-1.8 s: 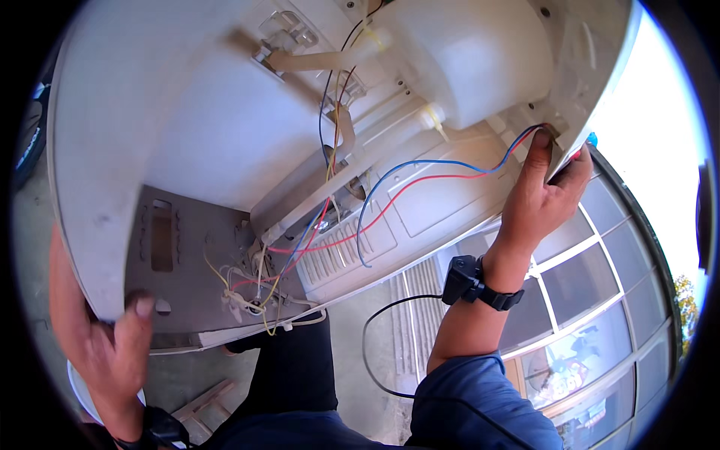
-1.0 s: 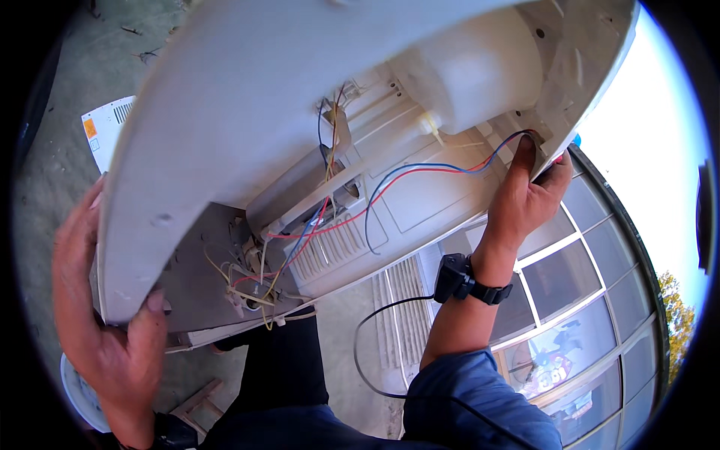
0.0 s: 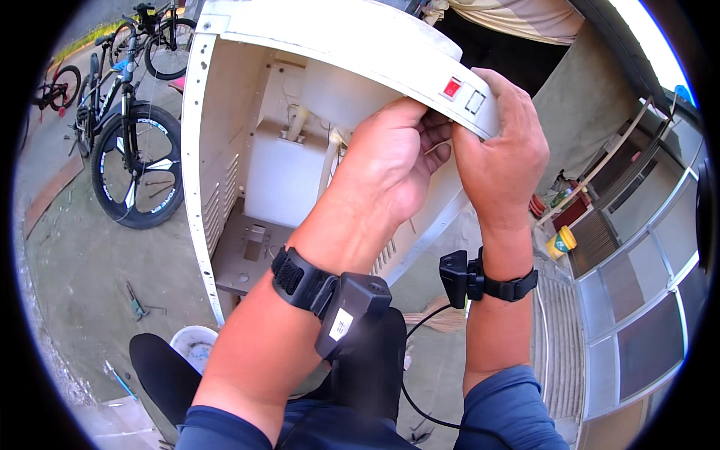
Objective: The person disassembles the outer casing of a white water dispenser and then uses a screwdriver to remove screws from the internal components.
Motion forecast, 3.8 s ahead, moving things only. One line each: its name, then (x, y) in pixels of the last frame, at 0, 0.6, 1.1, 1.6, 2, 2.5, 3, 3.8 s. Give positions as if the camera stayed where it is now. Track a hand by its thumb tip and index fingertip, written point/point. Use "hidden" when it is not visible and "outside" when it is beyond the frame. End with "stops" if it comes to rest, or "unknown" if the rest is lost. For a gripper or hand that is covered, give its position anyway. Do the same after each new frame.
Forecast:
white water dispenser: (315, 157) (321, 153) (318, 157) (328, 155) (329, 160) (338, 181) (316, 189) (312, 196)
left hand: (429, 83)/(448, 88) (422, 80)/(444, 72) (423, 82)/(446, 72) (439, 83)/(457, 78) (420, 88)/(446, 85) (366, 150)/(356, 150) (218, 82)/(209, 24) (205, 97)/(215, 39)
right hand: (463, 110)/(479, 73) (465, 112)/(479, 75) (468, 110)/(482, 73) (482, 120)/(495, 80) (468, 119)/(488, 81) (470, 118)/(487, 80) (475, 121)/(487, 84) (478, 123)/(490, 88)

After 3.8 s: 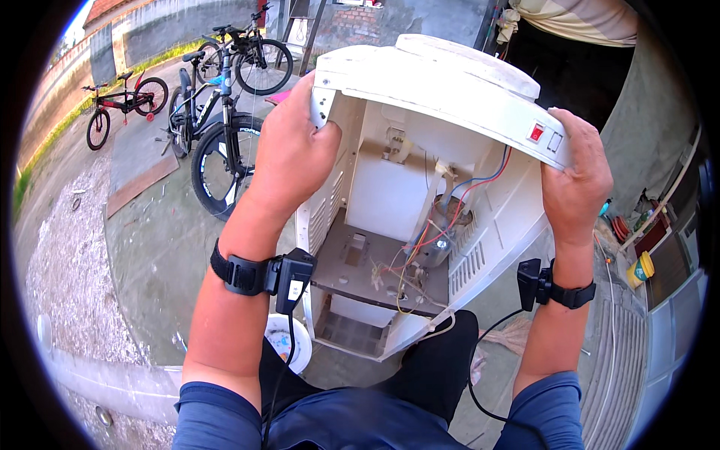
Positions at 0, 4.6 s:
white water dispenser: (416, 202) (402, 224)
left hand: (327, 119)/(328, 72) (344, 160)/(323, 135)
right hand: (550, 142)/(556, 111) (539, 132)/(542, 99)

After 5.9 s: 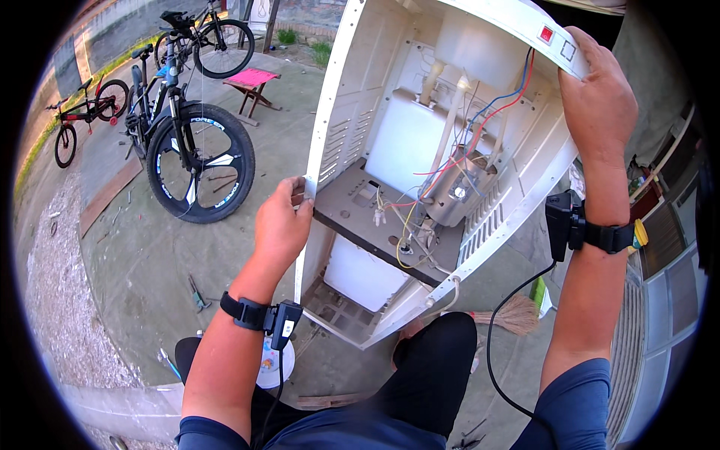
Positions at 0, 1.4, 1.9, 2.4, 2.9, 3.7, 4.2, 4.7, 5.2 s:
white water dispenser: (422, 169) (416, 171) (407, 197) (353, 210) (269, 243) (279, 247) (275, 246) (277, 243) (269, 243)
left hand: (308, 202)/(299, 183) outside outside unknown
right hand: (574, 64)/(571, 27) (401, 305)/(423, 286) (439, 289)/(446, 286) (433, 253)/(439, 249) (396, 228)/(396, 213) (357, 168)/(352, 156) (358, 156)/(350, 148) (347, 160)/(342, 151) (340, 163)/(335, 154)

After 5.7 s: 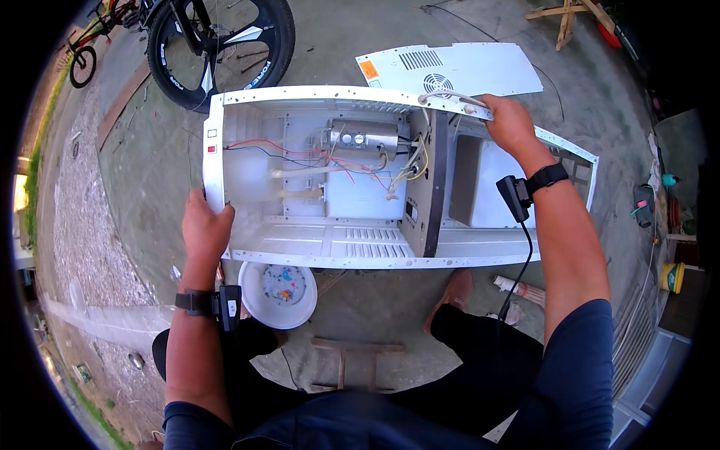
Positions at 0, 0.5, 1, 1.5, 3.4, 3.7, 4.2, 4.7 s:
white water dispenser: (388, 180) (396, 182) (413, 177) (409, 186) (394, 193) stops
screwdriver with stars-and-stripes handle: hidden hidden hidden hidden (213, 279) (135, 226) (276, 246) (279, 240)
left hand: (225, 207)/(205, 195) (229, 207)/(211, 194) (235, 217)/(214, 202) (236, 226)/(215, 213) (203, 271)/(198, 255) (106, 223)/(107, 214) (260, 240)/(257, 230) (272, 233)/(260, 230)
right hand: (493, 116)/(483, 108) (467, 110)/(463, 94) (512, 252)/(513, 229) (520, 257)/(520, 244) (327, 212)/(330, 186) (358, 174)/(359, 143) (389, 202)/(389, 163) (371, 196)/(375, 161)

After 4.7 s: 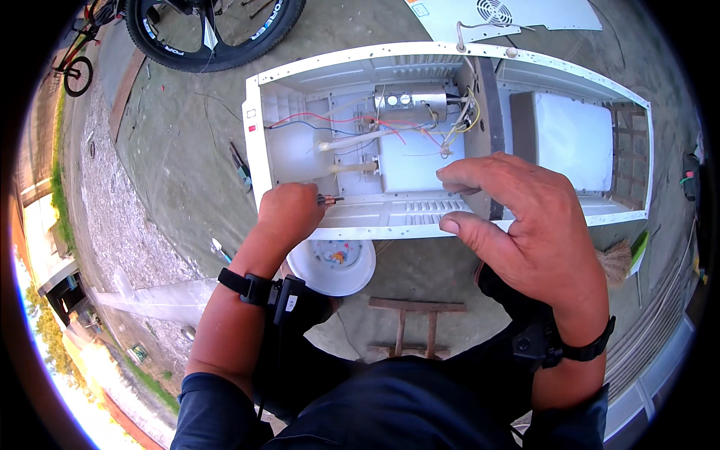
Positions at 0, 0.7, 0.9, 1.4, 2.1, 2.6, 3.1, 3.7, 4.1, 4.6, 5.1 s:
left hand: (321, 206)/(307, 203) (319, 208)/(310, 202) (314, 213)/(311, 200) (324, 199)/(317, 196) (327, 198)/(313, 188) (324, 196)/(313, 185) (326, 197)/(313, 191) (327, 197)/(314, 188) stops
right hand: (454, 225)/(458, 178) (457, 221)/(461, 176) (457, 222)/(459, 179) (456, 224)/(459, 181) (462, 227)/(463, 187) stops

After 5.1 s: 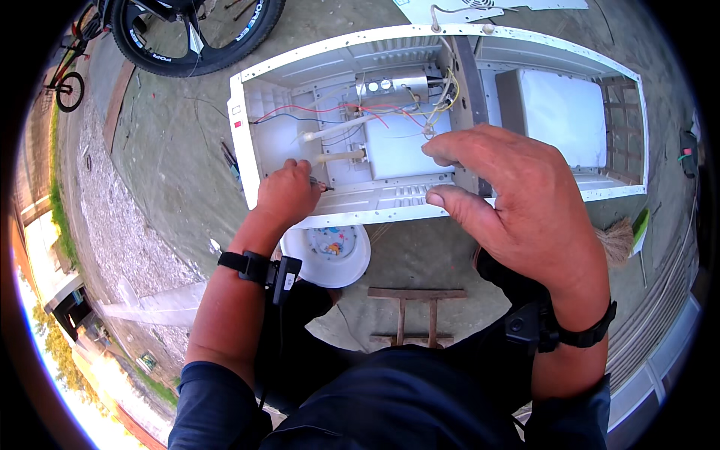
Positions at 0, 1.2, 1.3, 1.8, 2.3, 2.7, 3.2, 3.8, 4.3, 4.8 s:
screwdriver with stars-and-stripes handle: (318, 184) (308, 196) (299, 215) (232, 227) (316, 190) (390, 185) (373, 180) stops
small dark screw: hidden (405, 194) (412, 214) hidden hidden hidden hidden hidden hidden hidden
left hand: (312, 187)/(303, 175) (259, 191)/(267, 182) (238, 206)/(249, 192) (179, 216)/(190, 207) (288, 192)/(283, 176) (376, 193)/(381, 177) (360, 186)/(366, 176) (360, 188)/(367, 178) (362, 187)/(372, 181) (373, 187)/(373, 178)
right hand: (447, 194)/(444, 151) (430, 210)/(426, 150) (412, 231)/(407, 175) (346, 297)/(347, 283) (495, 155)/(483, 112) (540, 187)/(536, 137) (546, 200)/(548, 146) (540, 200)/(545, 147) (539, 201)/(543, 145) (534, 203)/(540, 145)

